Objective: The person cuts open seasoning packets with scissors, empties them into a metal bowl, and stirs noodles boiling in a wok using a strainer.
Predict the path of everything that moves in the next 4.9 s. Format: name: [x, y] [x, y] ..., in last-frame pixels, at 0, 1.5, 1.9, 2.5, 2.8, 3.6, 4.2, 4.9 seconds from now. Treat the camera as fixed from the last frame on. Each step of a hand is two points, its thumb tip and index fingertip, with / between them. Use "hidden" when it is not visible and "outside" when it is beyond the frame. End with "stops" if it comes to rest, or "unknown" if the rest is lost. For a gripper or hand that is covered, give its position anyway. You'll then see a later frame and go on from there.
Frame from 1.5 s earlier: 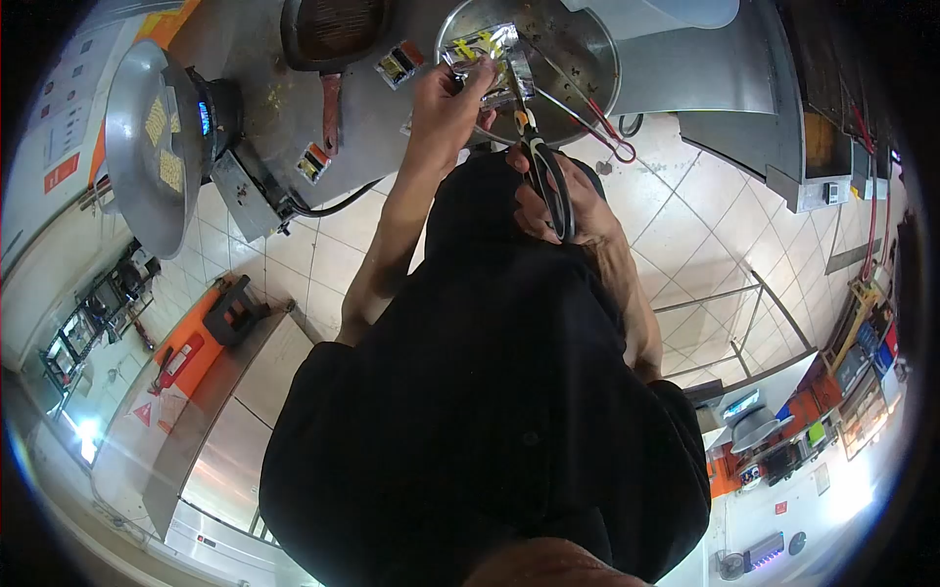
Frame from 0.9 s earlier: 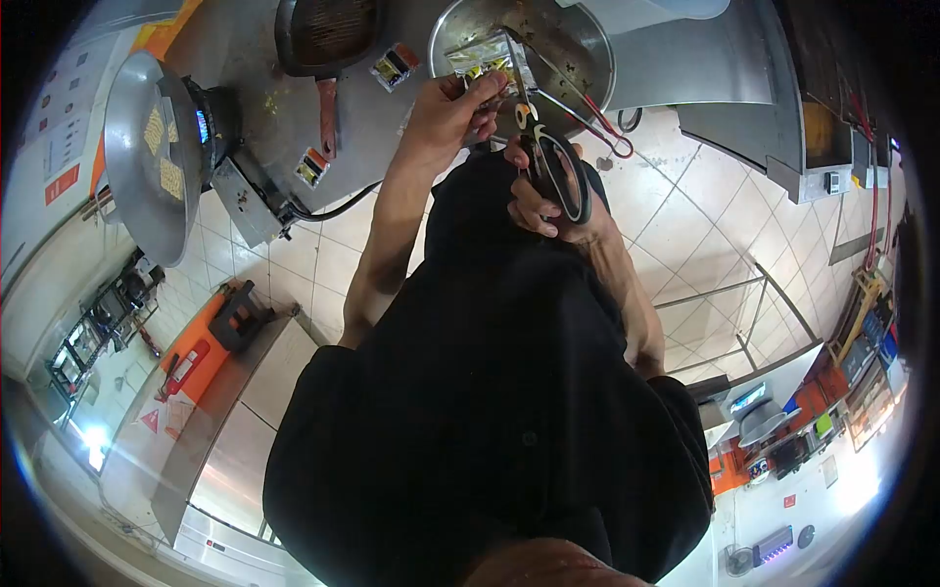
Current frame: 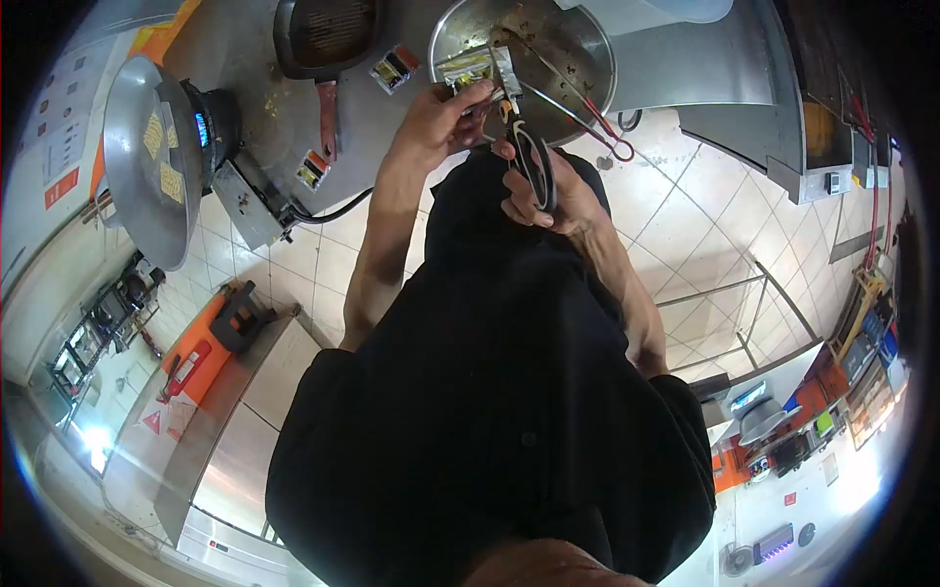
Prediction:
black-handled kitchen scissors: [517, 132] [510, 153] [514, 151] [515, 145] [513, 145] [515, 128] [508, 113] [511, 105]
silver foil seasoning packets: [477, 72] [479, 93] [482, 93] [482, 89] [481, 88] [486, 75] stops
left hand: [485, 85]/[490, 92] [469, 84]/[481, 96] [469, 79]/[479, 95] [464, 78]/[475, 103] [469, 74]/[478, 94] [477, 63]/[480, 89] [481, 69]/[483, 92] [484, 61]/[488, 85]
right hand: [543, 139]/[511, 159] [522, 171]/[498, 171] [528, 166]/[503, 171] [533, 163]/[506, 171] [528, 166]/[503, 172] [532, 130]/[507, 153] [525, 115]/[500, 136] [526, 103]/[509, 133]

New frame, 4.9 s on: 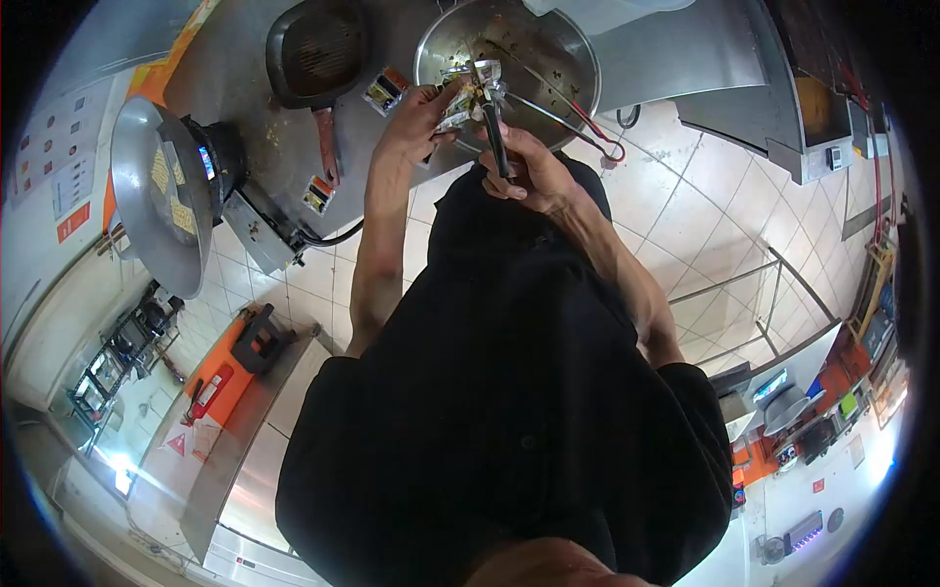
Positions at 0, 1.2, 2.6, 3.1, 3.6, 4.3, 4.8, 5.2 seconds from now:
black-handled kitchen scissors: [491, 120] [638, 60] stops
silver foil seasoning packets: [468, 94] [471, 76] [481, 75] [485, 96] [489, 90] stops
left hand: [462, 79]/[470, 102] [485, 72]/[462, 81] [460, 80]/[450, 65] [480, 94]/[484, 70] [480, 84]/[479, 77] [480, 85]/[480, 57] [490, 88]/[478, 83] [481, 84]/[474, 78]
right hand: [504, 117]/[493, 147] [661, 69]/[666, 68] [523, 77]/[531, 72] [508, 91]/[504, 79] [511, 93]/[510, 76] [525, 76]/[522, 62] [515, 87]/[513, 71] [508, 78]/[507, 66]

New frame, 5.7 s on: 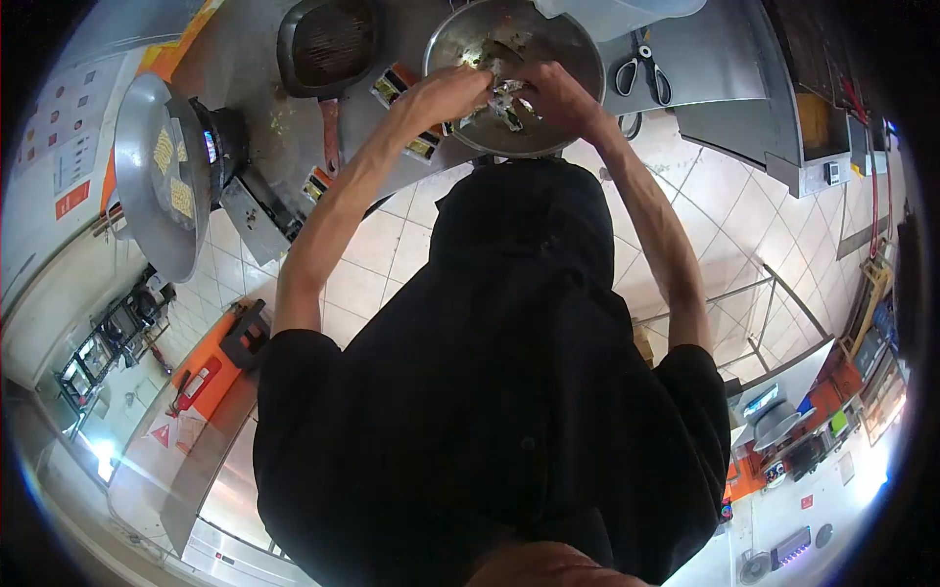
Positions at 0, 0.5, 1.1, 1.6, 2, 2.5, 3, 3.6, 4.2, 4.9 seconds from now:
left hand: [485, 95]/[478, 91] [472, 86]/[475, 83] [476, 75]/[475, 67] [479, 76]/[483, 71] [483, 75]/[486, 67] [466, 72]/[464, 59] [478, 81]/[480, 72] [488, 85]/[479, 77] [476, 81]/[483, 69] [478, 80]/[484, 62]
right hand: [518, 92]/[515, 81] [522, 79]/[514, 73] [506, 79]/[501, 72] [504, 77]/[501, 69] [513, 79]/[511, 75] [527, 75]/[522, 64] [505, 80]/[499, 66] [513, 75]/[513, 69] [511, 81]/[502, 73] [486, 102]/[484, 78]

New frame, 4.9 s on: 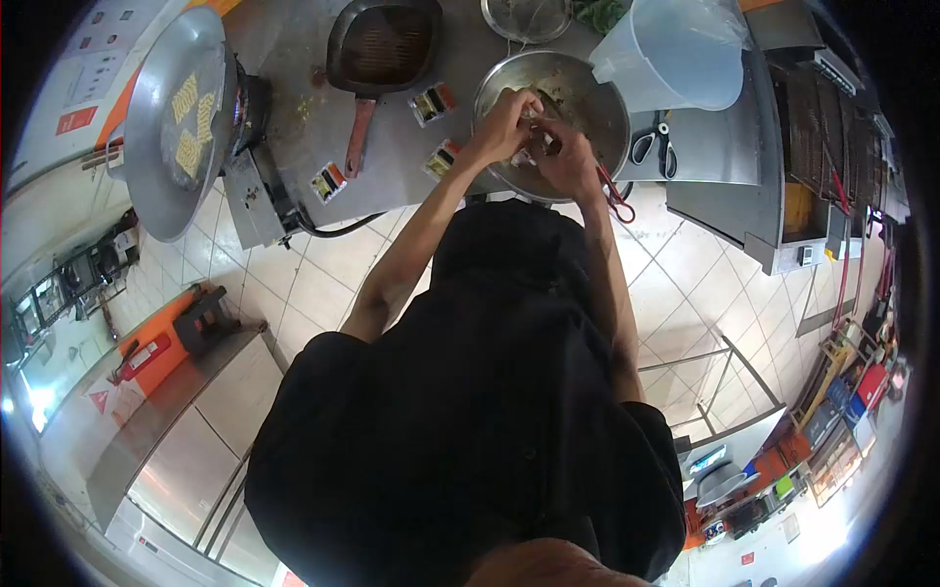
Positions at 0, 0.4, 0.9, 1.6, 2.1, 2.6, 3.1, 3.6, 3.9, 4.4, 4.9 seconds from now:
black-handled kitchen scissors: [660, 141] [660, 141] [660, 141] [660, 141] [660, 141] [660, 141] [660, 141] [659, 137] [657, 143] [666, 235] [593, 232]
silver foil seasoning packets: [529, 142] [533, 131] [560, 112] [578, 380] [479, 411] hidden hidden hidden hidden hidden hidden
orange and black sauce packet: [442, 160] [442, 160] [442, 160] [442, 160] [442, 160] [442, 160] [442, 160] [428, 169] [415, 157] [499, 126] [523, 109]
left hand: [525, 121]/[536, 107] [535, 127]/[547, 99] [458, 117]/[453, 106] [472, 262]/[463, 259] [385, 294]/[375, 296] [407, 256]/[408, 255] [454, 175]/[431, 161] [426, 171]/[414, 163] [403, 153]/[403, 146] [492, 119]/[491, 101] [522, 107]/[525, 101]
right hand: [532, 144]/[535, 122] [531, 139]/[531, 126] [573, 120]/[579, 115] [574, 388]/[577, 378] [484, 425]/[477, 418] [550, 369]/[533, 374] [656, 195]/[664, 196] [657, 142]/[680, 147] [651, 152]/[667, 155] [678, 235]/[671, 219] [598, 254]/[577, 226]

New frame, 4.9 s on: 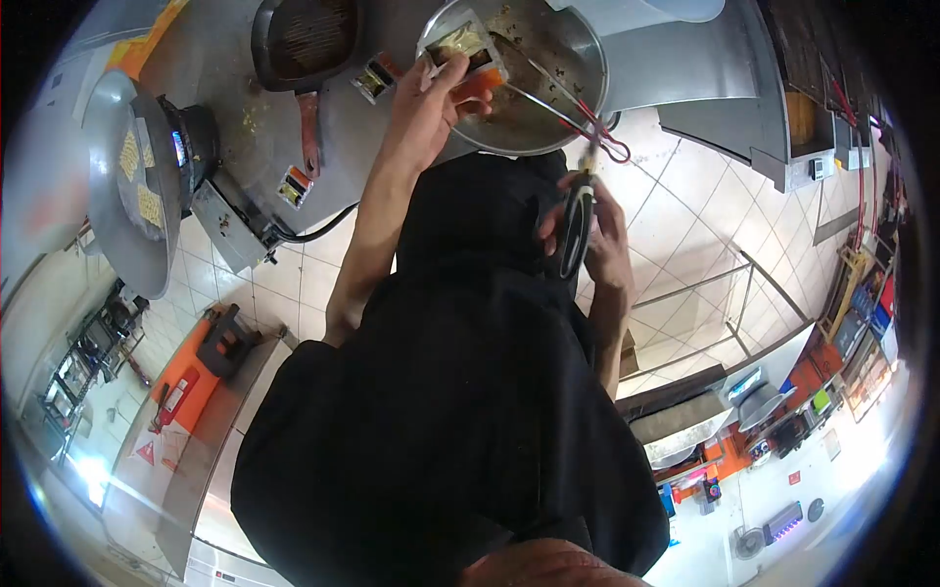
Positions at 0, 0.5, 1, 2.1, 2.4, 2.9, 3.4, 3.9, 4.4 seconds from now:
black-handled kitchen scissors: [582, 191] [516, 167] [511, 159] [498, 146] [495, 138] [497, 126] [498, 122] [550, 153] [530, 91]
orange and black sauce packet: [466, 62] [462, 77] [471, 77] [468, 83] [467, 86] [469, 88] [471, 90] [470, 79] [468, 81]
left hand: [462, 60]/[466, 52] [477, 88]/[469, 67] [479, 90]/[478, 68] [478, 103]/[475, 76] [477, 102]/[477, 78] [470, 107]/[474, 84] [467, 107]/[472, 87] [463, 65]/[463, 70] [461, 82]/[463, 88]
right hand: [592, 220]/[563, 184] [540, 201]/[505, 181] [523, 192]/[497, 171] [508, 172]/[489, 157] [504, 159]/[482, 147] [505, 147]/[481, 133] [508, 136]/[484, 130] [526, 184]/[522, 164] [485, 90]/[495, 82]

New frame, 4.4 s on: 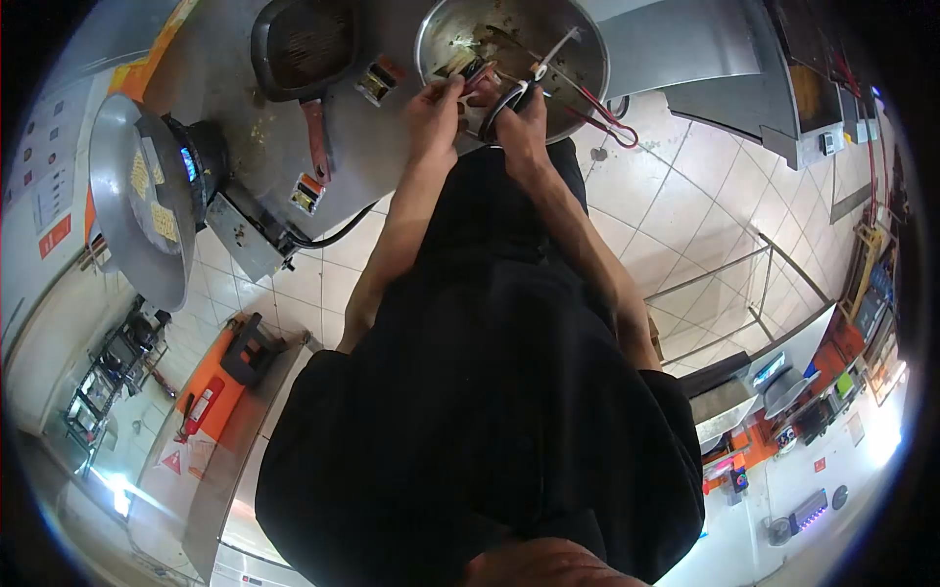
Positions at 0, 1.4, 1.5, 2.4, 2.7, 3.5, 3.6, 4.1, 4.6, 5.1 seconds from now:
black-handled kitchen scissors: [530, 81] [515, 79] [514, 80] [546, 74] [535, 73] [530, 80] [519, 82] [517, 68] [547, 82] [646, 343]
orange and black sauce packet: [467, 76] [463, 92] [461, 94] [472, 98] [474, 103] [464, 97] [460, 98] [479, 85] [510, 88] [653, 312]
orange and black sauce packet: [379, 79] [379, 79] [379, 79] [379, 79] [379, 79] [379, 79] [379, 79] [379, 79] [379, 84] [369, 137]
left hand: [460, 78]/[463, 83] [480, 95]/[477, 104] [478, 94]/[476, 108] [476, 97]/[488, 106] [464, 88]/[478, 104] [475, 95]/[478, 96] [476, 95]/[475, 100] [388, 88]/[398, 102] [378, 91]/[362, 89] [369, 129]/[360, 116]
right hand: [484, 83]/[495, 75] [484, 99]/[506, 92] [484, 102]/[503, 94] [511, 87]/[527, 74] [502, 92]/[518, 79] [496, 97]/[512, 79] [489, 100]/[504, 81] [504, 95]/[522, 75] [538, 108]/[555, 87] [651, 331]/[653, 333]

